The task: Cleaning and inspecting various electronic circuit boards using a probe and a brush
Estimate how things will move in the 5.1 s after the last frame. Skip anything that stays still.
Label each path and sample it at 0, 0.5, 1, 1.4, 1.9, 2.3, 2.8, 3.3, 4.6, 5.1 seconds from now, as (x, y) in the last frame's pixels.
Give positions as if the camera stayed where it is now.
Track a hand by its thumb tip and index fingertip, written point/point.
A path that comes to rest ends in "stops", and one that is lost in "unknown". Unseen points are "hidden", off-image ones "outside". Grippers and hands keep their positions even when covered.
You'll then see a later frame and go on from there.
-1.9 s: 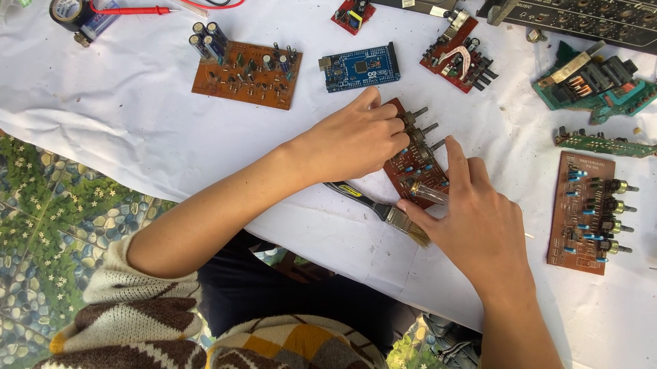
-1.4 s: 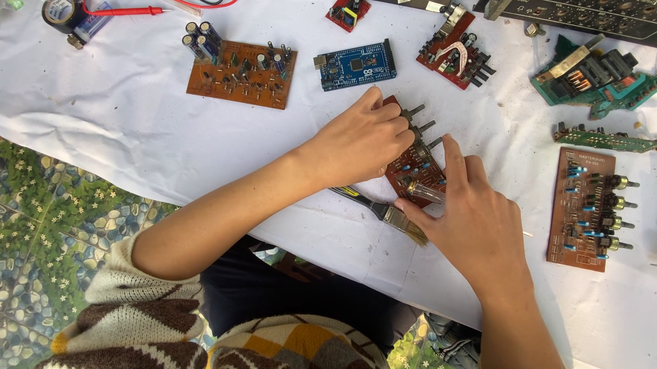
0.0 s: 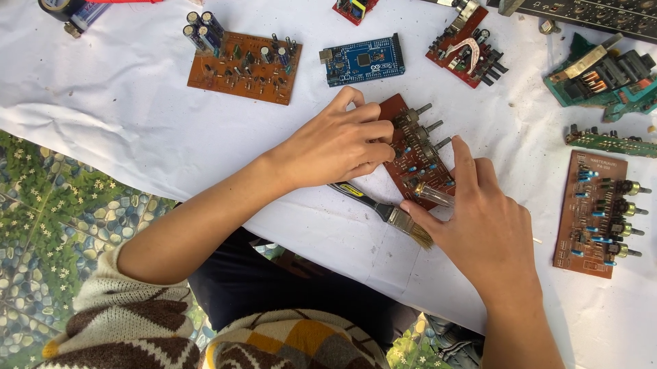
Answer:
left hand: (372, 140)/(373, 163) (379, 140)/(378, 161) (380, 141)/(380, 158) (387, 139)/(368, 155) (393, 130)/(387, 149) (390, 147)/(391, 147) (386, 147)/(389, 145) (372, 130)/(377, 147) (388, 139)/(392, 136) (388, 133)/(378, 153)

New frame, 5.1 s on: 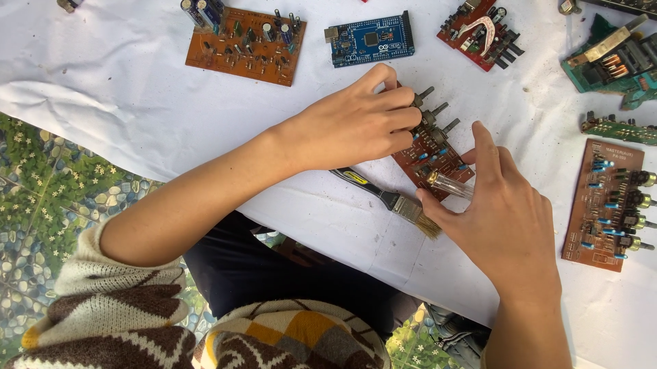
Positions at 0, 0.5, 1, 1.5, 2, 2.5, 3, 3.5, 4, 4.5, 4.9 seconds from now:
brown circuit board with three knobs: (426, 144) (431, 151) (419, 151) (409, 170) (394, 189) (391, 191) (390, 191) (393, 188) stops
clear-handled tester screwdriver probe: (463, 191) (482, 187) (493, 187) (494, 193) (475, 203) (449, 209) (442, 200) (445, 200) (448, 199) stops
left hand: (396, 117)/(385, 137) (412, 126)/(395, 136) (399, 123)/(386, 139) (391, 149)/(380, 160) (371, 176)/(356, 185) (370, 180)/(347, 196) (369, 177)/(355, 188) (372, 175)/(350, 192) (374, 173)/(354, 187) (375, 177)/(360, 191) (366, 176)/(359, 185)
right hand: (422, 193)/(476, 127) (437, 191)/(489, 116) (442, 196)/(479, 122) (445, 205)/(466, 127) (428, 227)/(435, 141) (414, 235)/(419, 161) (401, 232)/(417, 176) stops

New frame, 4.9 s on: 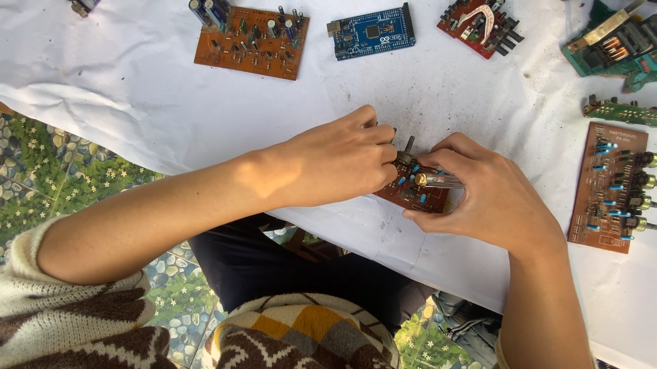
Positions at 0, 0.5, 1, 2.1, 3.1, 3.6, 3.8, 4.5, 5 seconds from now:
brown circuit board with three knobs: (394, 174) (394, 173) (396, 175) (390, 177) (390, 178) (392, 182) (394, 186) (398, 192) (400, 192)
left hand: (370, 166)/(364, 175) (376, 161)/(361, 177) (389, 167)/(374, 175) (369, 183)/(369, 182) (369, 199)/(373, 186) (363, 173)/(362, 184) (365, 186)/(370, 195) (393, 188)/(379, 196) (395, 184)/(375, 196)
right hand: (410, 217)/(420, 167) (411, 217)/(420, 168) (410, 219)/(419, 166) (404, 221)/(415, 171) (403, 224)/(414, 171) (411, 226)/(410, 177) (418, 226)/(409, 176) (425, 228)/(415, 179) (424, 230)/(415, 181)

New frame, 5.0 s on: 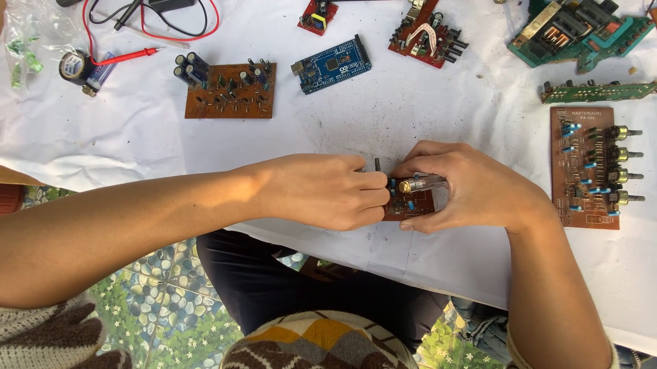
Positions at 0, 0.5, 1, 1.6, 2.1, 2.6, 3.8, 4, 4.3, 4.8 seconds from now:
brown circuit board with three knobs: (376, 197) (370, 196) (370, 194) (368, 193) (369, 197) (367, 194) stops
left hand: (369, 190)/(353, 204) (357, 189)/(357, 200) (359, 196)/(359, 199) (343, 183)/(346, 196) (359, 188)/(349, 202) (355, 222)/(368, 186) (343, 206)/(362, 192) (351, 216)/(361, 199) stops
right hand: (403, 229)/(390, 185) (405, 225)/(394, 136) (403, 224)/(400, 118) (404, 222)/(400, 121) (406, 225)/(400, 125) (404, 223)/(400, 121) (400, 222)/(394, 123) stops

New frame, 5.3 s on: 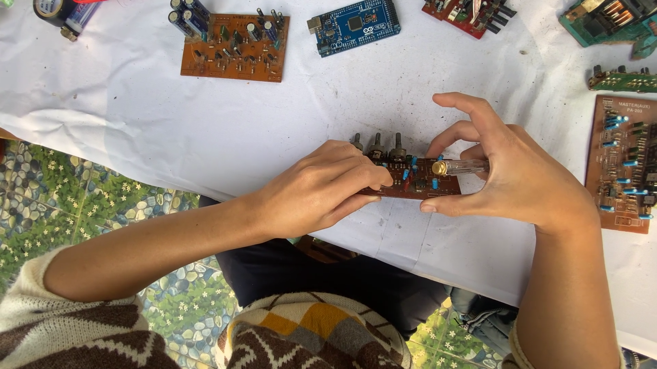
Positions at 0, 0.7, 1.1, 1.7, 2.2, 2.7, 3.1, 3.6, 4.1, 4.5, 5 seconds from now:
brown circuit board with three knobs: (392, 176) (393, 177) (398, 182) (401, 184) (398, 177) (419, 128) (437, 117) (425, 107) (431, 108) (432, 106) (430, 102)
clear-handled tester screwdriver probe: (475, 166) (479, 167) (478, 169) (479, 173) (477, 167) (511, 138) (529, 133) (485, 167) (468, 181) (459, 172) (460, 172)
left hand: (377, 195)/(383, 187) (382, 168)/(360, 178) (393, 175)/(369, 184) (394, 181)/(380, 192) (373, 192)/(369, 162) (382, 156)/(372, 90) (396, 96)/(391, 92) (388, 92)/(409, 100) (398, 116)/(412, 116) (400, 110)/(410, 112) (393, 98)/(408, 105)
right hand: (429, 212)/(434, 103) (430, 215)/(433, 103) (433, 216)/(433, 106) (433, 220)/(438, 99) (432, 215)/(435, 100) (453, 166)/(493, 64) (462, 153)/(498, 73) (456, 137)/(439, 129) (460, 141)/(444, 147) (468, 135)/(459, 149) (485, 140)/(463, 145)

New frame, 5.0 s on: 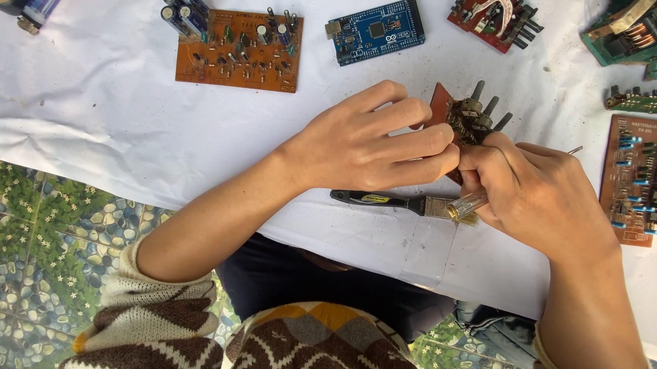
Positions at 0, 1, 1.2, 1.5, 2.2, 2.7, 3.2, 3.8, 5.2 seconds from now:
brown circuit board with three knobs: (461, 131) (448, 135) (443, 133) (438, 127) (438, 144) (441, 159) (440, 164) stops
clear-handled tester screwdriver probe: (480, 198) (470, 206) (460, 200) (450, 198) (512, 181) (509, 204) (483, 219) (468, 208) (528, 200)
left hand: (435, 135)/(452, 144) (424, 114)/(434, 137) (416, 114)/(423, 136) (402, 100)/(412, 132) (404, 117)/(417, 141) (438, 176)/(436, 171) (429, 189)/(435, 185) (416, 170)/(427, 180) (423, 162)/(434, 174)
right hand: (505, 165)/(486, 172) (469, 149)/(478, 173) (459, 146)/(475, 168) (468, 139)/(463, 169) (519, 157)/(476, 160) (493, 200)/(461, 185) (474, 208)/(470, 198) (457, 200)/(472, 196) (493, 192)/(482, 178)

